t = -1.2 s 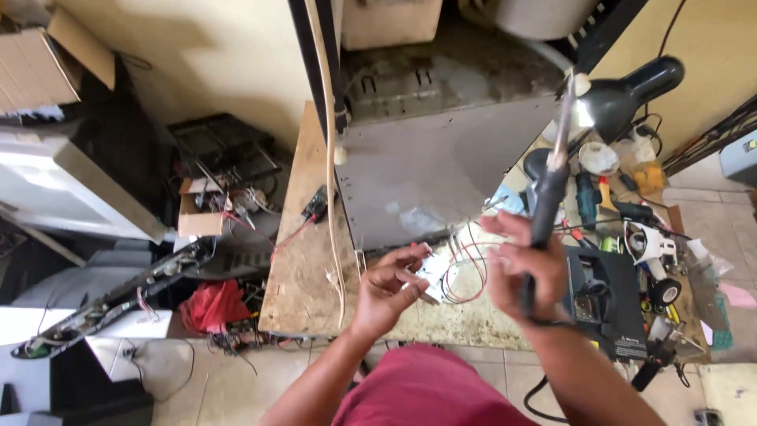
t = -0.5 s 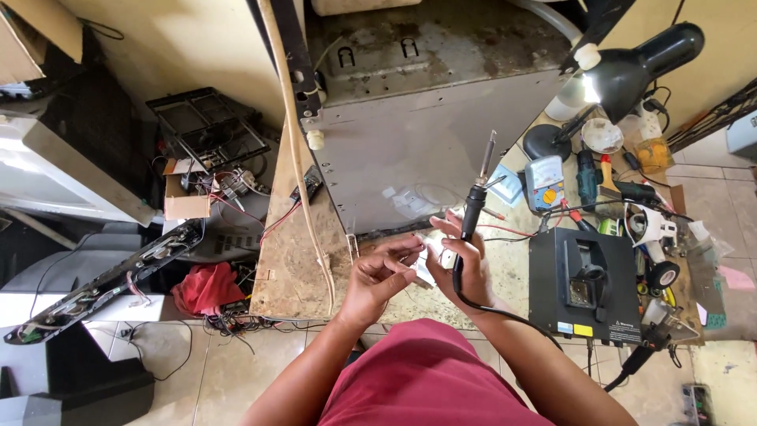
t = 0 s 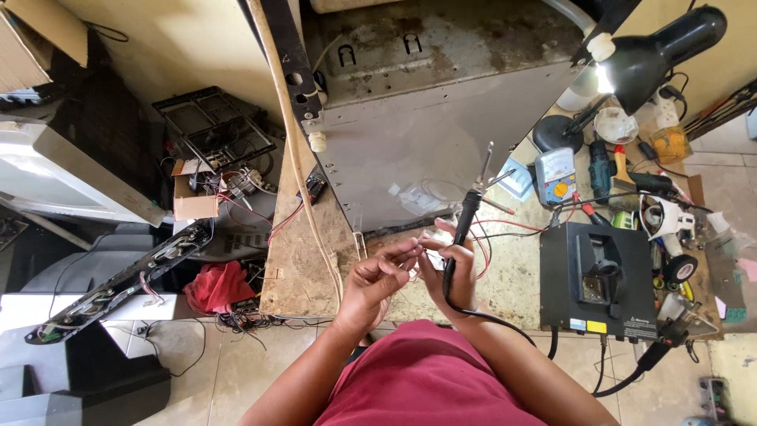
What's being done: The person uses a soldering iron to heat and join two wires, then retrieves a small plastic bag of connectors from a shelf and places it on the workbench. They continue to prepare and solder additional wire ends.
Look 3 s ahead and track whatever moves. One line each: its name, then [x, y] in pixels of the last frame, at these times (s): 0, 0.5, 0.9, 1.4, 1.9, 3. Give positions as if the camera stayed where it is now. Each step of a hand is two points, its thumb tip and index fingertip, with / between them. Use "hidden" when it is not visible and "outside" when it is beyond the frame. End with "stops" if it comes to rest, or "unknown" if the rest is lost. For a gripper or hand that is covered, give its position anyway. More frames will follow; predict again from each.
black soldering iron: [470, 207] [485, 221] [499, 222] [489, 225] [497, 201] [538, 164]
thin red and black wires with connector: [440, 248] [434, 256] [434, 251] [438, 237] [442, 225] [455, 210]
left hand: [406, 275]/[402, 276] [398, 264]/[398, 271] [426, 266]/[417, 252] [432, 244]/[423, 239] [431, 241]/[424, 237] [448, 210]/[441, 203]
right hand: [420, 251]/[442, 256] [428, 257]/[456, 264] [430, 263]/[464, 268] [430, 262]/[451, 270] [437, 242]/[461, 250] [448, 221]/[492, 228]

